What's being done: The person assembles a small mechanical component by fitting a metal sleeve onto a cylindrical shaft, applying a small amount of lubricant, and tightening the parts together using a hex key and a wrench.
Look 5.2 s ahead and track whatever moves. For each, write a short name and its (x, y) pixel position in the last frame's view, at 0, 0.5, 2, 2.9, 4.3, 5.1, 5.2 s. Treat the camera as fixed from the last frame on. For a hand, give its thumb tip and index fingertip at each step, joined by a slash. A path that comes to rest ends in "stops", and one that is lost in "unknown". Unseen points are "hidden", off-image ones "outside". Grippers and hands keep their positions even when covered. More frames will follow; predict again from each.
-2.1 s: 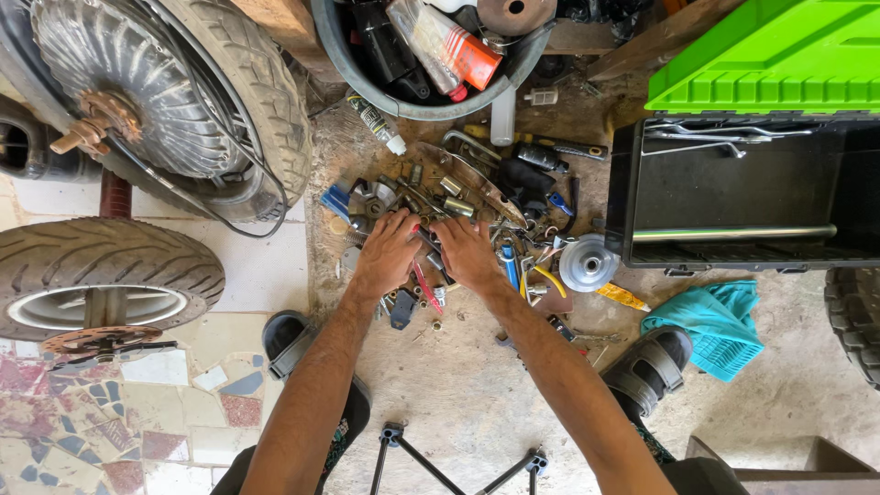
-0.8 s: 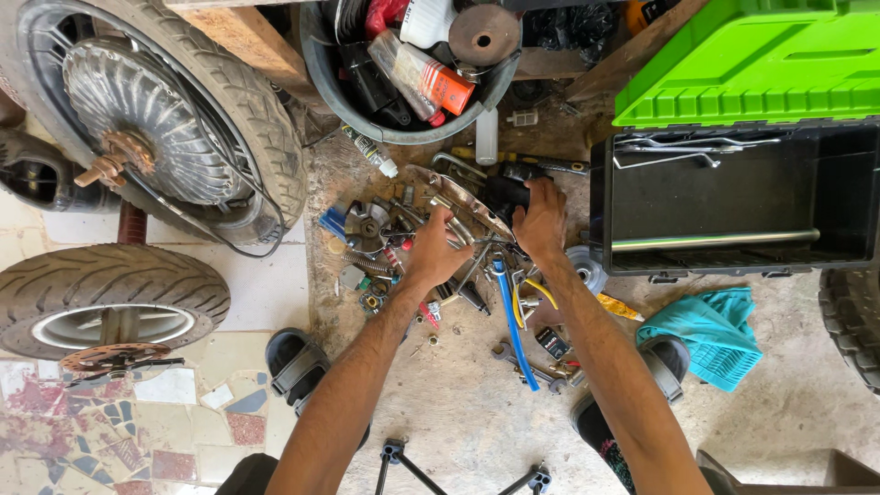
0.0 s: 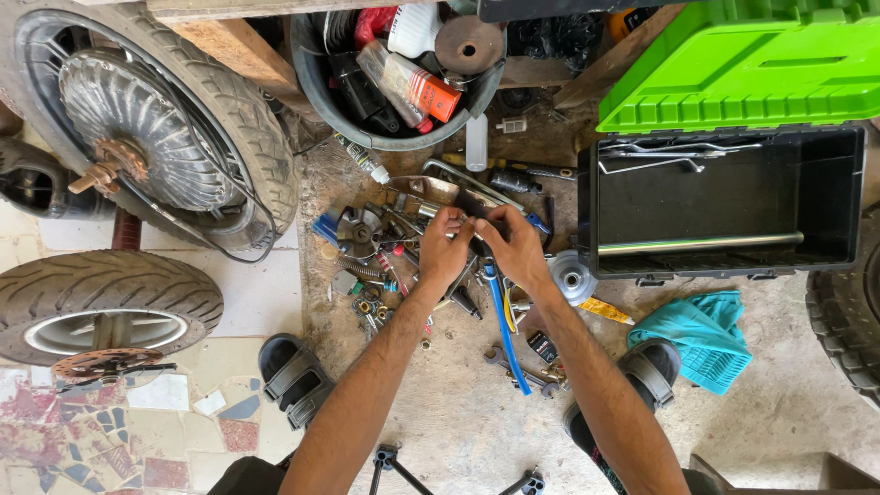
chrome metal socket: (457, 226) (453, 229) (452, 233) (450, 239) (496, 245) (515, 269) (505, 263)
black cloth rag: (478, 220) (474, 248) (482, 239) (494, 240) (493, 241) (503, 279) (498, 276)
left hand: (474, 220)/(463, 215) (475, 224)/(468, 217) (475, 217)/(471, 217) (474, 223)/(475, 232) (495, 251)/(482, 223) (514, 282)/(511, 249) (506, 275)/(503, 238)
right hand: (482, 225)/(491, 225) (490, 218)/(481, 215) (494, 241)/(489, 217) (504, 255)/(505, 237) (511, 240)/(497, 225) (514, 240)/(492, 240) (512, 236)/(491, 236)

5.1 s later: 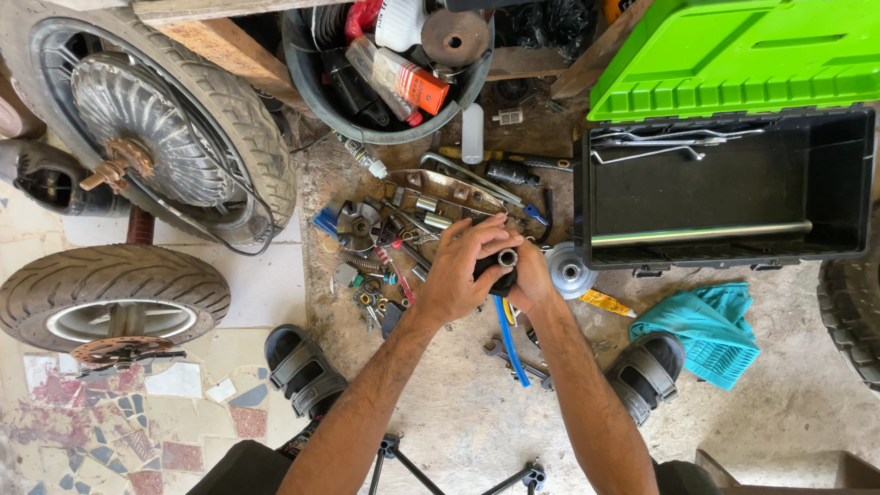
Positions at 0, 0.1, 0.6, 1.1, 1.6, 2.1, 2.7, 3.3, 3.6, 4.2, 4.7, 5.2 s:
chrome metal socket: (507, 257) (497, 251) (421, 223) (363, 222) (352, 227) (362, 213) (293, 236) (196, 349) (213, 385) (245, 386) (319, 362) (308, 477)
black cloth rag: (495, 267) (489, 263) (436, 248) (426, 245) (428, 270) stops
red-handled toothbrush: (401, 279) (401, 279) (401, 279) (401, 279) (385, 290) (368, 258) outside hidden hidden hidden hidden hidden
left hand: (507, 269)/(502, 236) (500, 264)/(495, 226) (428, 236)/(408, 204) (373, 227)/(347, 205) (368, 238)/(342, 214) (362, 219)/(359, 204) (267, 222)/(309, 236) (133, 309)/(187, 342) (138, 378)/(183, 349) (228, 407)/(255, 365) (288, 380)/(336, 329) outside/(276, 417)
right hand: (511, 229)/(489, 230) (507, 225)/(487, 225) (445, 230)/(445, 225) (405, 267)/(406, 263) (397, 273)/(405, 271) (405, 222)/(398, 218) (379, 288)/(357, 256) outside outside/(261, 471) outside/(385, 455) outside (505, 454)/(475, 415)

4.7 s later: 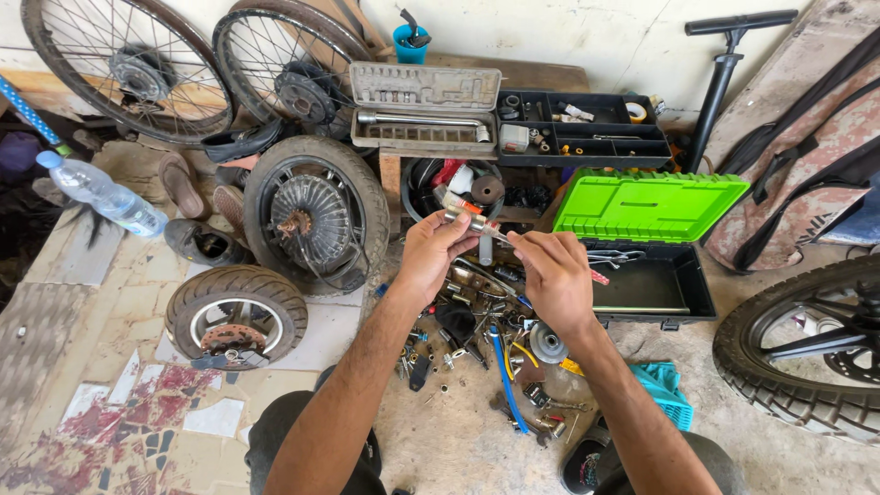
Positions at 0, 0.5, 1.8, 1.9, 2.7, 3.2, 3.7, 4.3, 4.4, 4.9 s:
chrome metal socket: (467, 219) (476, 220) (480, 222) (481, 223) (481, 223) (487, 216) (488, 219) (487, 232) (489, 236) (491, 225)
red-handled toothbrush: (546, 253) (528, 264) (568, 265) (564, 266) (568, 257) (546, 257) (553, 255) (583, 250) (581, 250) (565, 264)
left hand: (464, 215)/(471, 214) (470, 223)/(472, 205) (490, 221)/(476, 208) (490, 221)/(477, 207) (492, 221)/(485, 216) (489, 211)/(489, 199) (487, 225)/(473, 199) (490, 217)/(489, 225) (486, 210)/(479, 235) (496, 234)/(490, 215)
right hand: (519, 254)/(513, 235) (519, 255)/(507, 258) (528, 253)/(534, 244) (528, 253)/(534, 242) (530, 245)/(535, 235) (525, 242)/(525, 245) (529, 252)/(528, 244) (537, 247)/(535, 240) (534, 247)/(530, 241) (527, 252)/(531, 248)

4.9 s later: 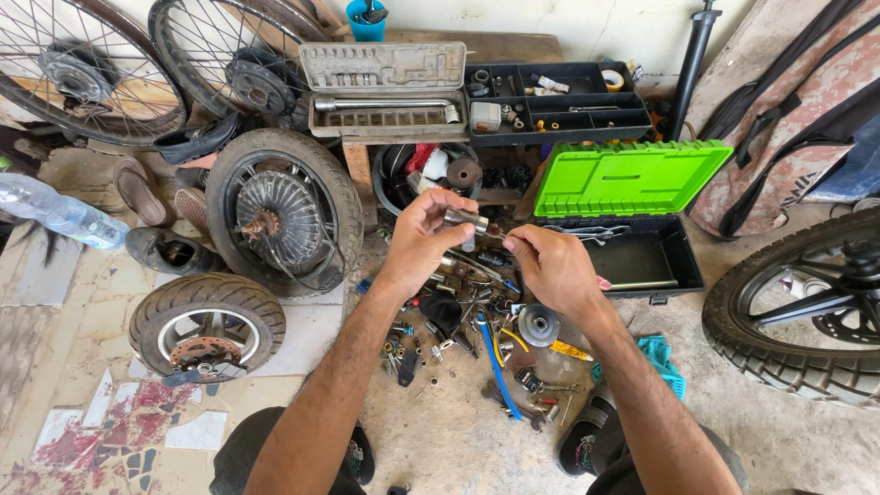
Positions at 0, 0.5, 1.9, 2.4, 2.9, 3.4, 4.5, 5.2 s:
chrome metal socket: (466, 219) (459, 229) (465, 219) (419, 191) (449, 220) (464, 220) (461, 231) (461, 235)
left hand: (472, 228)/(464, 207) (464, 205)/(459, 227) (472, 234)/(470, 210) (430, 196)/(427, 180) (440, 194)/(451, 211) (466, 213)/(469, 218) (461, 213)/(453, 246) (460, 216)/(455, 244)
right hand: (507, 245)/(511, 240) (497, 241)/(504, 236) (503, 240)/(502, 265) (536, 231)/(535, 252) (525, 244)/(520, 223) (527, 253)/(516, 230) (521, 261)/(505, 245) (518, 256)/(506, 240)

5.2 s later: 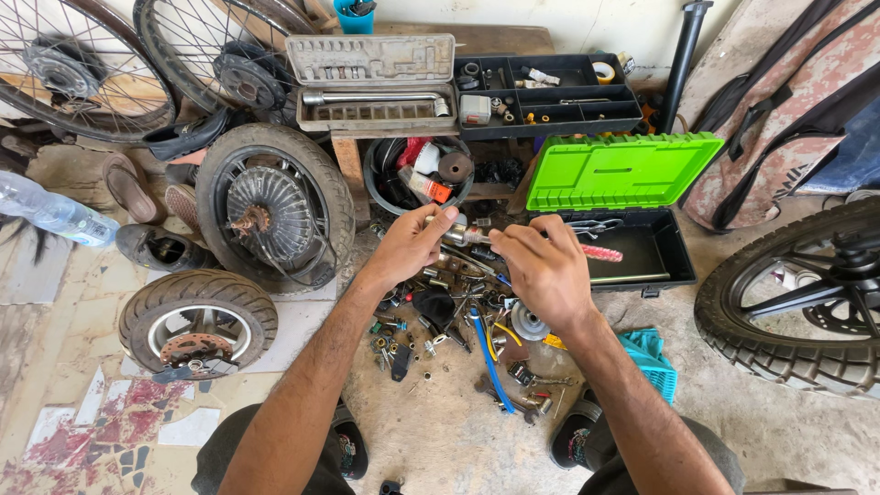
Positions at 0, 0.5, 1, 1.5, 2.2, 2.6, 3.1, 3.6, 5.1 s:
chrome metal socket: (451, 230) (452, 227) (455, 227) (464, 242) (427, 195) (441, 208) (438, 192) (436, 191) (470, 212)
red-handled toothbrush: (546, 245) (548, 242) (548, 240) (531, 267) (532, 239) (528, 240) (517, 242) (531, 243) (523, 255)
left hand: (450, 210)/(445, 238) (449, 209)/(448, 234) (454, 214)/(455, 228) (453, 254)/(448, 245) (438, 213)/(438, 182) (447, 212)/(447, 195) (418, 183)/(433, 179) (431, 187)/(441, 186) (463, 215)/(468, 186)
right hand: (507, 249)/(495, 234) (507, 249)/(495, 235) (501, 240)/(497, 225) (495, 252)/(497, 267) (518, 238)/(512, 227) (511, 239)/(509, 226) (508, 240)/(503, 222) (502, 238)/(498, 220) (494, 237)/(491, 236)

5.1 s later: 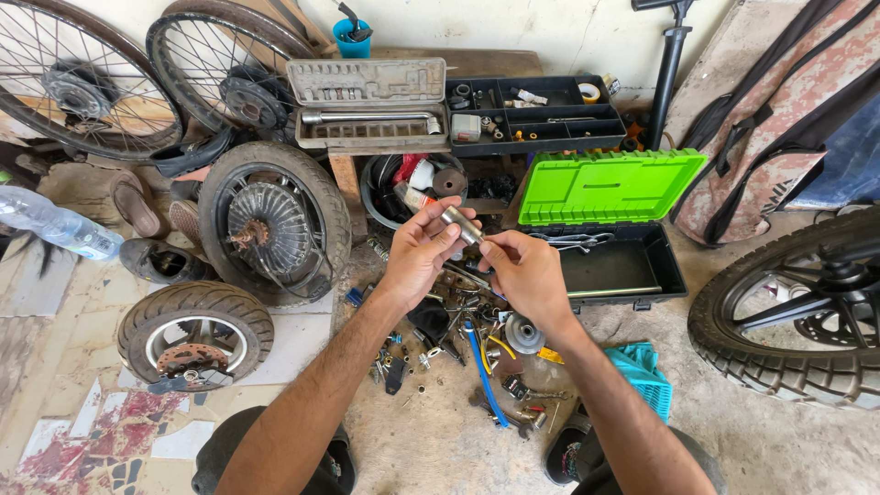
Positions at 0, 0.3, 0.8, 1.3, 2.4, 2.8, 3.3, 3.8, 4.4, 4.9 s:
chrome metal socket: (461, 224) (452, 214) (442, 230) (451, 212) (443, 236) (443, 228) (443, 231) (449, 232) (447, 239) (454, 241)
red-handled toothbrush: (512, 265) (500, 282) (513, 262) (508, 257) (524, 254) (523, 254) (511, 264) (512, 270) (521, 263) (534, 253)
left hand: (454, 227)/(458, 199) (445, 214)/(451, 190) (447, 209)/(438, 209) (449, 216)/(449, 202) (453, 210)/(444, 216) (459, 224)/(460, 221) (462, 221)/(457, 227) (467, 247)/(454, 211) (458, 220)/(457, 234) (474, 257)/(469, 228)
right hand: (484, 248)/(481, 247) (490, 250)/(467, 252) (483, 260)/(474, 239) (487, 249)/(484, 228) (500, 257)/(485, 239) (502, 257)/(486, 236) (483, 259)/(484, 245) (494, 255)/(494, 286) (487, 260)/(492, 245) (502, 253)/(498, 241)

